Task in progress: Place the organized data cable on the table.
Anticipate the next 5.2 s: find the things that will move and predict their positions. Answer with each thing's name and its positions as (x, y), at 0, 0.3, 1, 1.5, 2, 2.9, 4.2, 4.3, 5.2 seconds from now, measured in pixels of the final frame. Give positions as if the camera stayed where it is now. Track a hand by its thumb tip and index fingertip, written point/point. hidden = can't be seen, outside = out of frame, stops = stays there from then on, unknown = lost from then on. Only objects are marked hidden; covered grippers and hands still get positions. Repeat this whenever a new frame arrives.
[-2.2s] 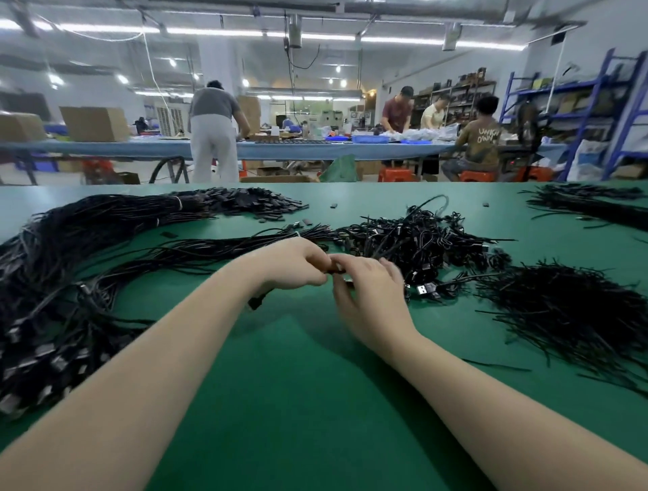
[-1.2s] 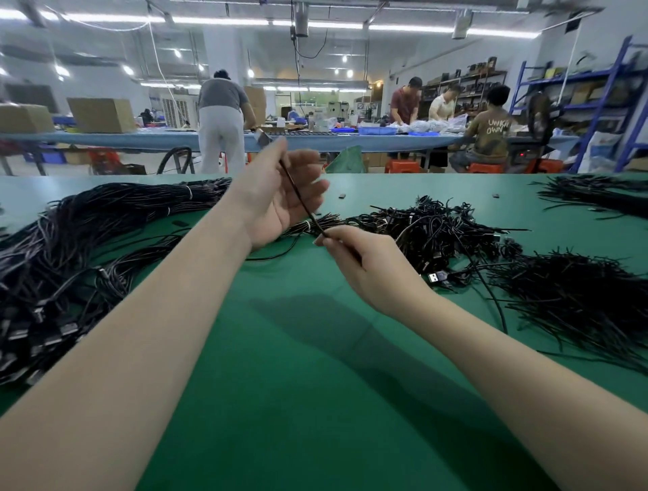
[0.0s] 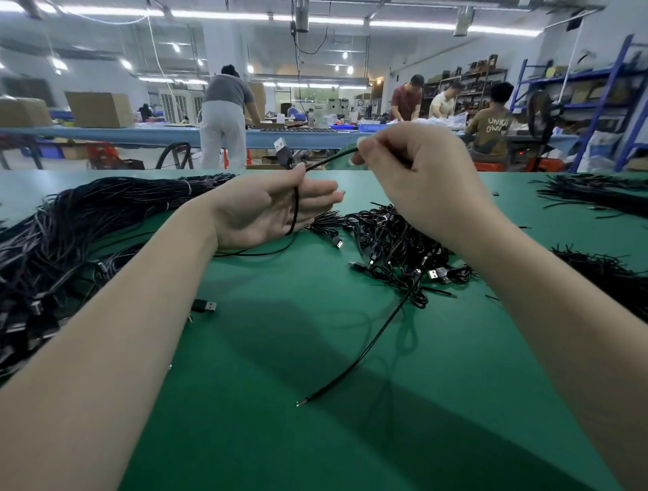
black USB data cable: (324, 162) (295, 208) (298, 172) (320, 203) (312, 188) (330, 227) (351, 250) (350, 254) (355, 259)
coiled black cable: (412, 289) (412, 289) (412, 289) (412, 289) (439, 303) hidden hidden hidden hidden
left hand: (305, 167)/(341, 189) (252, 96)/(283, 80) (280, 92)/(314, 86) (332, 170)/(353, 198) (318, 152)/(325, 163) (344, 202)/(350, 218) (342, 237)/(319, 206) (333, 255)/(355, 210) (342, 264)/(333, 262)
right hand: (364, 134)/(351, 158) (322, 240)/(310, 268) (326, 239)/(318, 267) (342, 208)/(338, 239) (419, 303)/(449, 290) (313, 238)/(315, 251) (358, 258)/(366, 271) (357, 262)/(363, 269) (370, 247)/(360, 238)

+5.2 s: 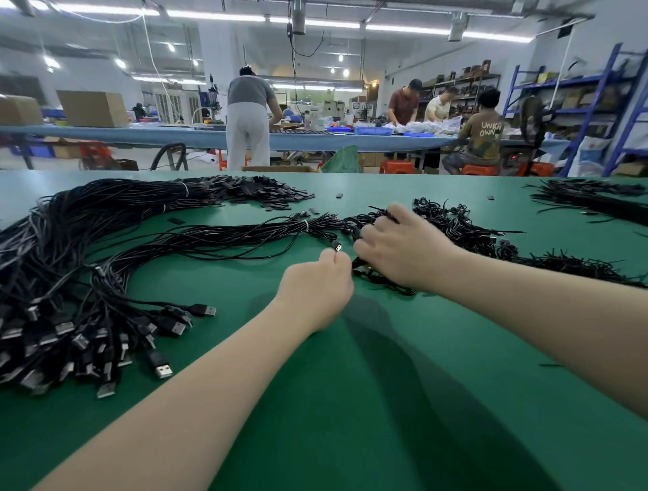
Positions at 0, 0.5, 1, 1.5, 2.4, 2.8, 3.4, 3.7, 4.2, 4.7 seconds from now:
black USB data cable: (355, 263) (332, 244) (324, 241) (314, 241) (344, 274) (355, 257) (336, 249) (339, 250) (360, 262) (360, 275)
black twist tie: hidden hidden (486, 301) (420, 235) (341, 264) (354, 267) (337, 263) (341, 262) (353, 263) (354, 269)
left hand: (342, 269)/(333, 267) (326, 255)/(315, 277) (319, 254)/(308, 277) (316, 252)/(312, 271) (335, 275)/(326, 271) (352, 269)/(346, 277) (334, 257)/(329, 273) (338, 259)/(334, 273) (339, 256)/(355, 281) (324, 276)/(355, 264)
right hand: (370, 251)/(360, 243) (481, 302)/(495, 294) (480, 305)/(488, 302) (414, 243)/(410, 228) (339, 257)/(342, 261) (356, 269)/(359, 266) (335, 267)/(336, 273) (342, 267)/(343, 269) (365, 266)/(358, 259) (367, 264)/(367, 264)

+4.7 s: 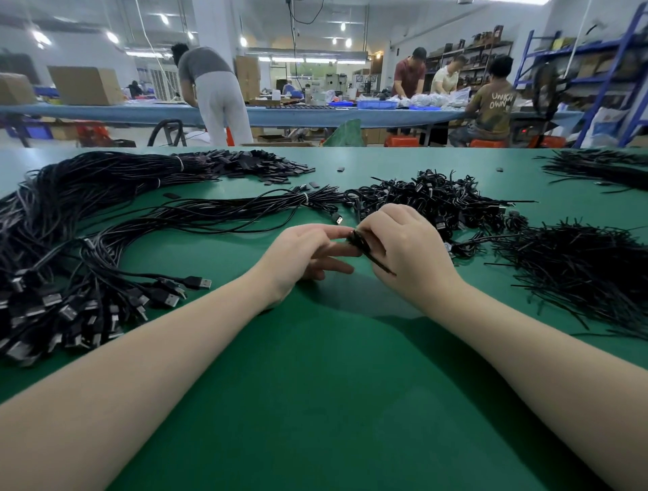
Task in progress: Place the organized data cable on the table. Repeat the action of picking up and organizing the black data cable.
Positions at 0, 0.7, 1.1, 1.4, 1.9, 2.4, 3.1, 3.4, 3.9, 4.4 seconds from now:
black USB data cable: (360, 244) (340, 240) (323, 243) (343, 258) (342, 229) (330, 250) hidden hidden hidden hidden
tied bundle of long black cables: (179, 212) (179, 212) (179, 212) (179, 212) (179, 212) (179, 212) (179, 212) (192, 204) (224, 181) (193, 196)
black twist tie: (354, 238) (346, 234) (336, 239) (345, 237) (348, 233) (336, 233) hidden hidden hidden hidden
left hand: (323, 246)/(356, 233) (341, 228)/(346, 237) (331, 229)/(327, 214) (327, 256)/(354, 230) (345, 239)/(350, 242) (331, 226)/(346, 265) (251, 216)/(245, 200) (257, 189)/(241, 194) (200, 145)/(211, 150) (209, 134)/(218, 146)
right hand: (369, 232)/(368, 233) (352, 229)/(350, 228) (358, 238)/(356, 241) (358, 236)/(358, 237) (359, 228)/(355, 227) (355, 227)/(353, 230) (313, 261)/(311, 251) (310, 262)/(309, 262) (312, 261)/(306, 258) (310, 260)/(306, 257)

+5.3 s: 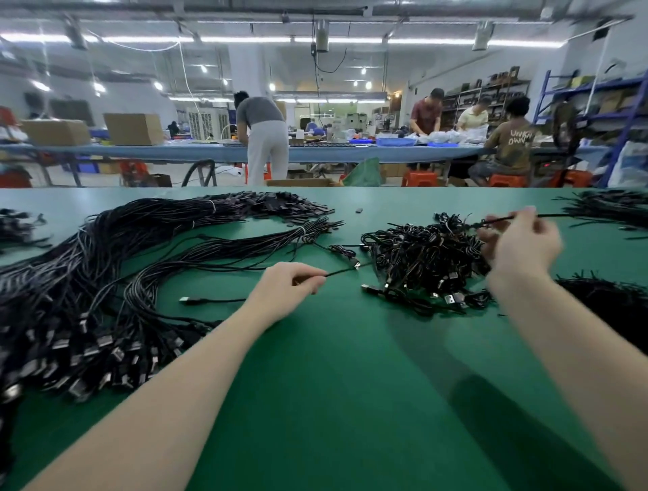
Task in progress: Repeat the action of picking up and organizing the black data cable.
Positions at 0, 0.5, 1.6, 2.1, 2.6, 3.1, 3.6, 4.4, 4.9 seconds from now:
black USB data cable: (349, 268) (387, 239) (351, 270) (324, 249) (299, 222) (327, 180) (313, 252) (328, 196) (394, 221)
left hand: (323, 277)/(330, 276) (281, 214)/(275, 206) (352, 157)/(377, 193) (348, 232)/(345, 285) (277, 98)/(318, 105) (322, 144)/(357, 164) (351, 235)/(350, 274) (333, 167)/(356, 191) (401, 258)/(389, 270)
right hand: (529, 210)/(513, 216) (558, 211)/(541, 211) (343, 215)/(327, 241) (349, 216)/(344, 245) (323, 280)/(310, 304) (351, 195)/(338, 221) (374, 212)/(372, 239) (348, 228)/(338, 242) (486, 129)/(485, 127)

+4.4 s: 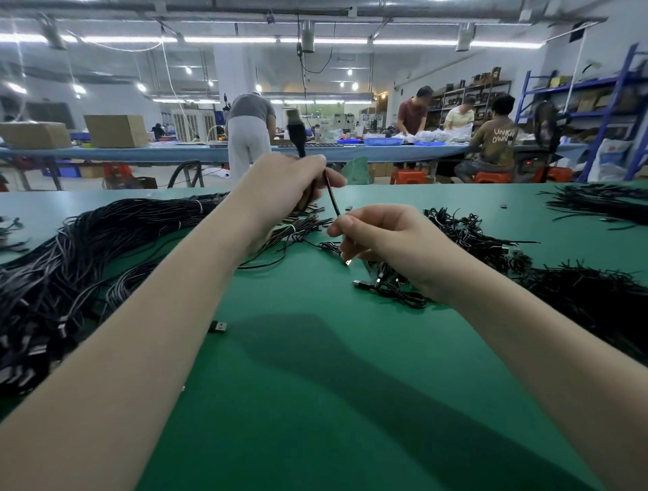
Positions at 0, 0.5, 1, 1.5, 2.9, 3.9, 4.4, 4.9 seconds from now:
black USB data cable: (316, 187) (383, 211) (462, 322) (399, 266) (338, 285) (346, 279) (353, 278) (370, 274)
left hand: (320, 157)/(344, 181) (391, 248)/(380, 261) (462, 360)/(465, 354) (430, 281)/(420, 292) (336, 257)/(349, 264) (345, 256)/(366, 261) (355, 255)/(378, 256) (339, 276)/(346, 234)
right hand: (337, 218)/(326, 234) (472, 117)/(471, 113) (446, 164)/(438, 158) (427, 148)/(415, 157) (347, 282)/(347, 288) (329, 297)/(339, 303) (340, 287)/(354, 289) (377, 280)/(387, 290)

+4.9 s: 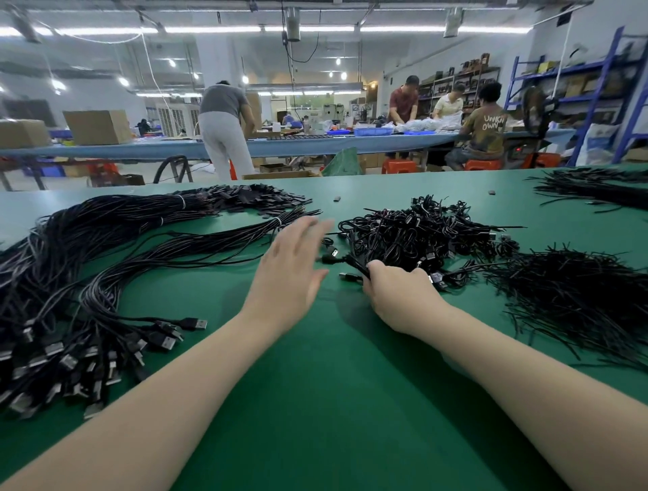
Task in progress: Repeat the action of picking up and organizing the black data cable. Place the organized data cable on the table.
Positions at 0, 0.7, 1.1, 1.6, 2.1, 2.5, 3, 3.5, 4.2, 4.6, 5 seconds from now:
black USB data cable: (356, 265) (346, 281) (366, 276) (331, 253) (336, 259) (337, 262) (338, 263) (335, 260) (338, 260) (334, 272) (378, 292)
black twist tie: hidden hidden hidden hidden hidden hidden (499, 302) (486, 234) (340, 270) (335, 270) (379, 288)
left hand: (324, 268)/(329, 225) (339, 285)/(331, 291) (365, 276)/(370, 299) (323, 259)/(326, 281) (331, 265)/(332, 289) (331, 265)/(332, 290) (332, 267)/(332, 290) (330, 264)/(333, 287) (338, 268)/(323, 286) (325, 276)/(323, 282) (363, 319)/(352, 313)
right hand: (364, 270)/(374, 281) (358, 272)/(357, 274) (395, 257)/(385, 255) (499, 297)/(532, 291) (496, 321)/(517, 321) (478, 305)/(499, 304) (510, 299)/(517, 296) (497, 228)/(502, 234) (345, 263)/(346, 264) (335, 268)/(338, 265) (377, 286)/(384, 286)

